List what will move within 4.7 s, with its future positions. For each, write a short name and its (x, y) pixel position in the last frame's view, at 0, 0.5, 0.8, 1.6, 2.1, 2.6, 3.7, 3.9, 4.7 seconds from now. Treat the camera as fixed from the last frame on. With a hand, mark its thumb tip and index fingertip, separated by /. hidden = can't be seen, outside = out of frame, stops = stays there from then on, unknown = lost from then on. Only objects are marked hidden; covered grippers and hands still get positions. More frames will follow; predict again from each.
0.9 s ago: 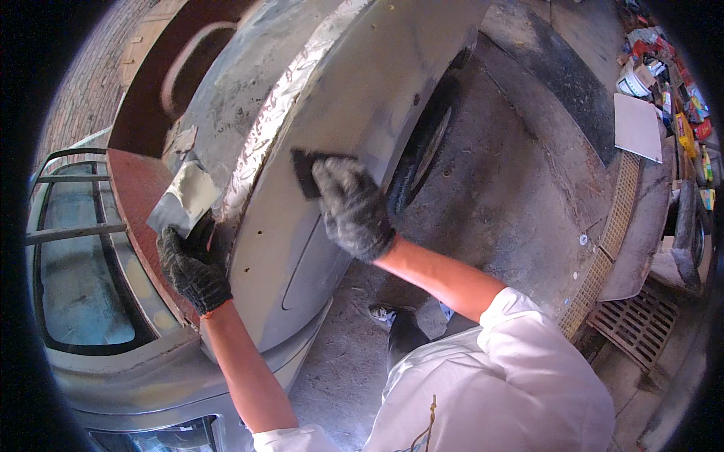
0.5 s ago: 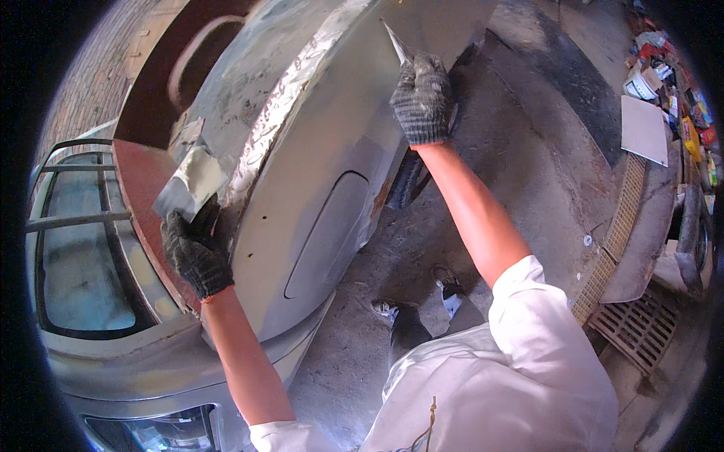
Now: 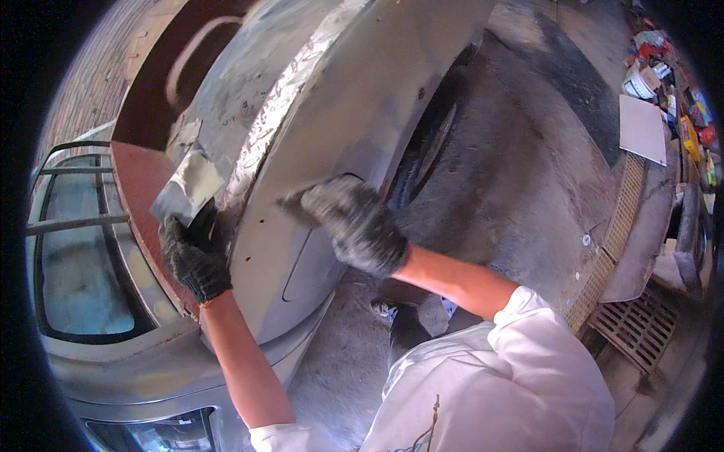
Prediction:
metal scraper loaded with cream body filler: (189, 188) (187, 188) (186, 188) (193, 186) (199, 190) (192, 212) (190, 229) stops
thin metal putty spreader: (300, 205) (355, 110) (321, 187) (340, 177) (398, 46) (380, 47) (372, 30) (368, 31) (381, 34)
left hand: (185, 219)/(183, 209) (173, 221)/(175, 208) (172, 221)/(177, 208) (194, 211)/(186, 205) (218, 213)/(192, 208) (210, 234)/(182, 225) (198, 253)/(174, 249) (201, 253)/(176, 248) (188, 254)/(173, 244)
right hand: (336, 207)/(316, 186) (373, 132)/(368, 115) (347, 203)/(328, 185) (349, 178)/(355, 179) (410, 59)/(411, 51) (390, 67)/(390, 47) (384, 59)/(388, 32) (379, 60)/(384, 33) (390, 67)/(389, 33)

